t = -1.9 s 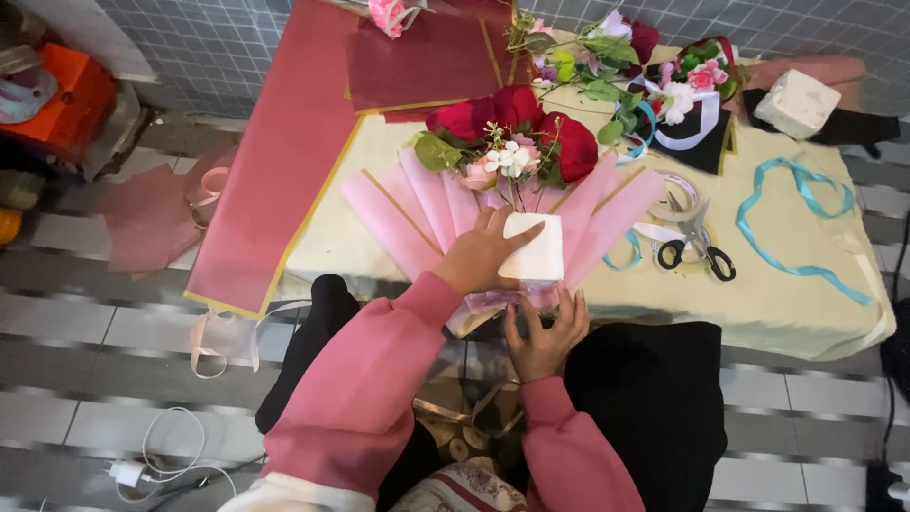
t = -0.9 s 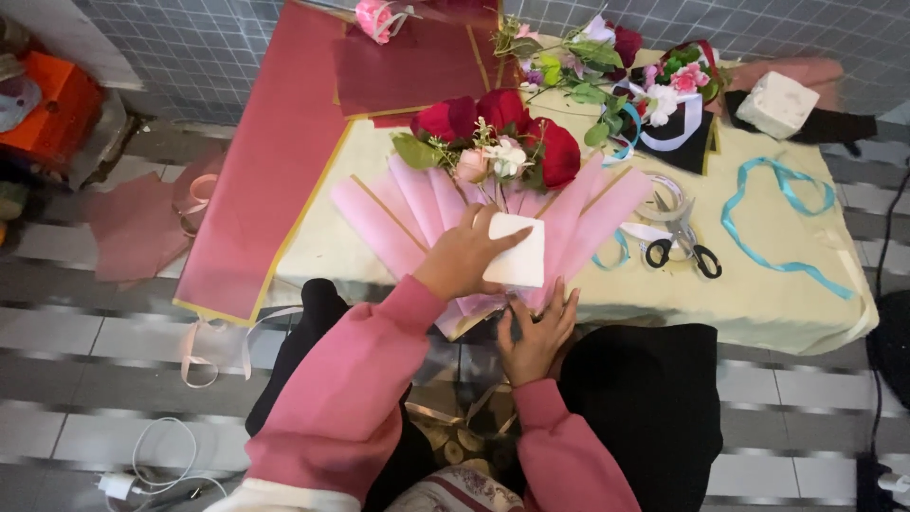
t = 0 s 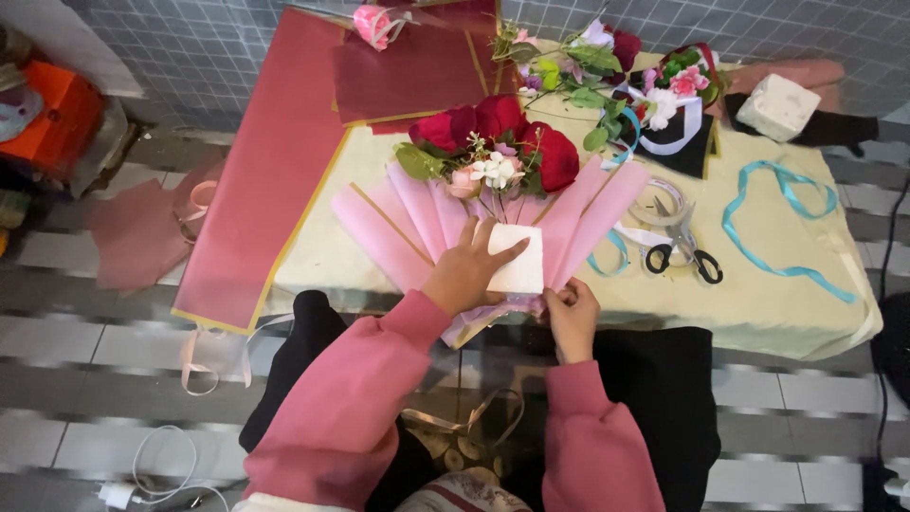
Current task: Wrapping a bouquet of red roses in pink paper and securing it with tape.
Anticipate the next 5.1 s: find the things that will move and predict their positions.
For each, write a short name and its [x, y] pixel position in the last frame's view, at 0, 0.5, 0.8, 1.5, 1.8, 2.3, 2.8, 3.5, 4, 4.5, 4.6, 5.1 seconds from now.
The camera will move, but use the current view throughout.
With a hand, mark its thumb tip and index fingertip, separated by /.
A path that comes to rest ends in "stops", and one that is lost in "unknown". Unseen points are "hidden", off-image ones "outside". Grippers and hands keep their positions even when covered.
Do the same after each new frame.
left hand: [501, 297]/[525, 239] [503, 299]/[524, 239] [500, 300]/[523, 237] [497, 302]/[525, 234] [495, 300]/[524, 234] [497, 301]/[524, 239] [501, 303]/[526, 241] [557, 308]/[560, 263] [544, 269]/[545, 283] stops
right hand: [547, 290]/[558, 282] [547, 282]/[547, 275] [548, 269]/[550, 259] [549, 256]/[532, 247] [515, 266]/[533, 240] [566, 221]/[569, 215] [601, 188]/[602, 192] [613, 171]/[597, 166] [608, 173]/[596, 174] [618, 173]/[603, 175] [622, 170]/[607, 171] [673, 157]/[651, 156]

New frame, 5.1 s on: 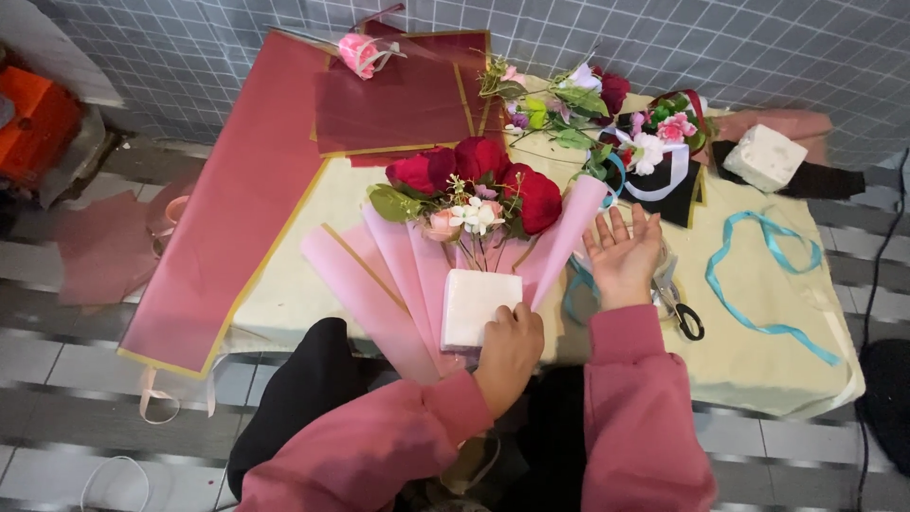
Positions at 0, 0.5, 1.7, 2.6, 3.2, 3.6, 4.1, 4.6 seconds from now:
pleated pink wrapping paper: [438, 270] [435, 268] [431, 274] [418, 268] [422, 289] stops
left hand: [517, 323]/[524, 339] [513, 328]/[519, 327] [519, 330]/[514, 325] [450, 309]/[439, 309] [416, 351]/[407, 347] [426, 352]/[411, 328] [408, 328]/[397, 313] [409, 318]/[406, 309]
right hand: [659, 210]/[637, 205] [783, 300]/[806, 321] [519, 359]/[524, 323] [470, 351]/[487, 324] stops

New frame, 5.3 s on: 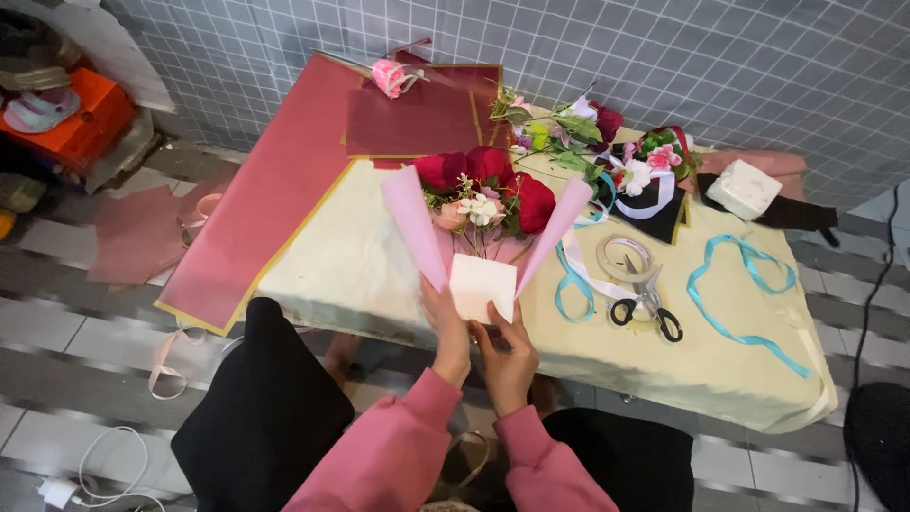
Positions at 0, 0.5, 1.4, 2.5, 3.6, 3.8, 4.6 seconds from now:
red rose bouquet in white foam block: [481, 215] [478, 211] [488, 211] [520, 190] [479, 227] stops
pleated pink wrapping paper: [442, 259] [436, 260] [448, 272] [461, 272] [442, 278] stops
left hand: [445, 283]/[423, 273] [436, 331]/[400, 308] [447, 350]/[453, 325] [463, 369]/[470, 329] [468, 390]/[468, 352] [472, 391]/[474, 355] [478, 353]/[479, 330]
right hand: [473, 326]/[491, 303] [463, 321]/[485, 292] [476, 286]/[507, 256] [537, 285]/[553, 251] [437, 329]/[461, 297] [437, 327]/[460, 297] [527, 333]/[542, 319]

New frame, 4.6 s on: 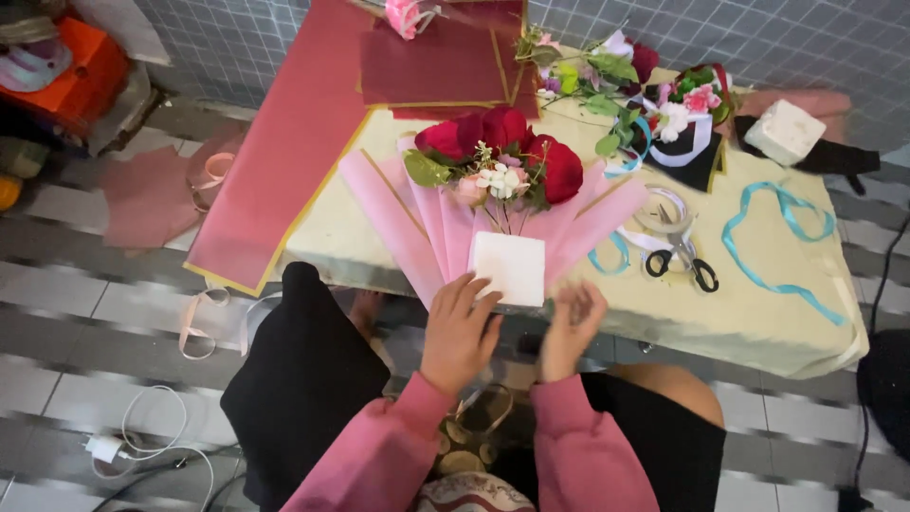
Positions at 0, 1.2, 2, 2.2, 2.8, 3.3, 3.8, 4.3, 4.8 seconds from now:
left hand: [501, 318]/[501, 293] [506, 304]/[525, 271] [506, 303]/[527, 267] [515, 306]/[525, 273] [554, 290]/[563, 283] [555, 296]/[554, 284] stops
right hand: [549, 293]/[565, 279] [544, 271]/[555, 262] [533, 241]/[548, 230] [546, 218]/[561, 211] [585, 183]/[578, 186] [592, 160]/[575, 164] [595, 143]/[582, 149] [676, 138]/[668, 138] [662, 201]/[664, 180]

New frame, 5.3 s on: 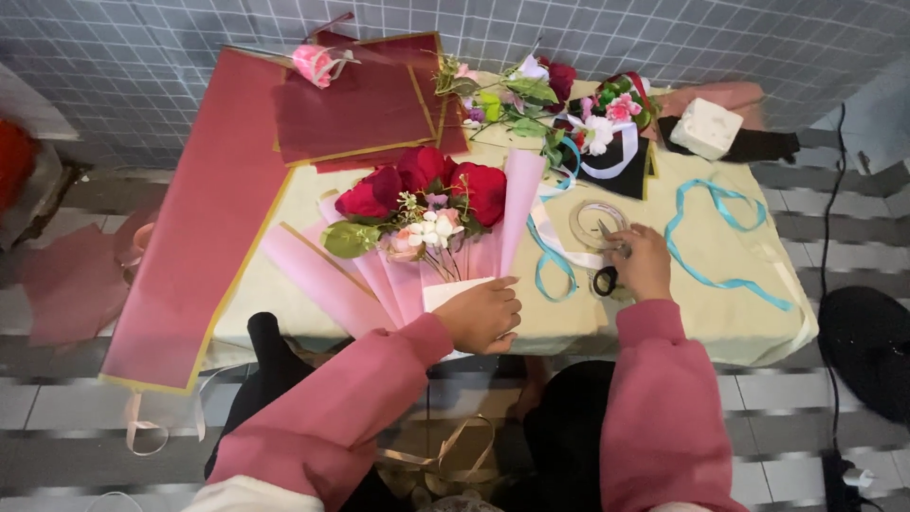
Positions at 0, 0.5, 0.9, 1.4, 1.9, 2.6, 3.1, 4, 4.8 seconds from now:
clear tape roll: [599, 223] [620, 194] [538, 249] [493, 242] [489, 255] [473, 296] [481, 274] [477, 268] [472, 241]
left hand: [512, 338]/[504, 320] [514, 335]/[504, 319] [530, 307]/[494, 196] [529, 305]/[463, 184] [508, 299]/[490, 218] [482, 287]/[500, 287] [486, 314]/[498, 240] [488, 322]/[484, 223] [506, 290]/[461, 193]
right hand: [615, 253]/[609, 239] [656, 209]/[648, 209] [598, 231]/[569, 230] [549, 240]/[522, 242] [498, 271]/[514, 235] [506, 279]/[508, 275] [529, 270]/[528, 265] [541, 263]/[533, 259] [507, 269]/[482, 260]

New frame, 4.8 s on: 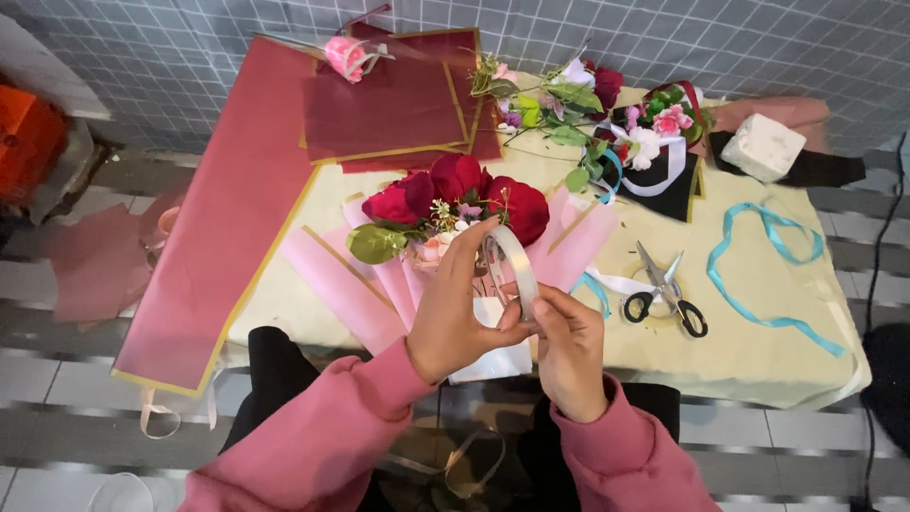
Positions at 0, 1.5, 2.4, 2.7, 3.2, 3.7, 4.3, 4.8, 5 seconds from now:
clear tape roll: [508, 276] [520, 349] [504, 428] [502, 418] [496, 416] [488, 414] [477, 398] [459, 390] [465, 392]
black-handled scissors: [664, 293] [664, 293] [664, 293] [664, 293] [668, 299] [685, 334] [573, 423] [674, 318] [685, 301]
left hand: [539, 327]/[498, 218] [511, 401]/[547, 292] [547, 375]/[588, 349] [539, 375]/[583, 342] [536, 371]/[571, 340] [514, 366]/[541, 323] [512, 384]/[540, 332] [495, 369]/[519, 285] [502, 373]/[528, 291]
right hand: [540, 301]/[513, 288] [630, 253]/[618, 250] [587, 307]/[588, 313] [626, 289]/[620, 278] [653, 314]/[677, 307] [653, 318]/[669, 300] [557, 442]/[573, 413] [659, 344]/[677, 292] [679, 312]/[687, 307]

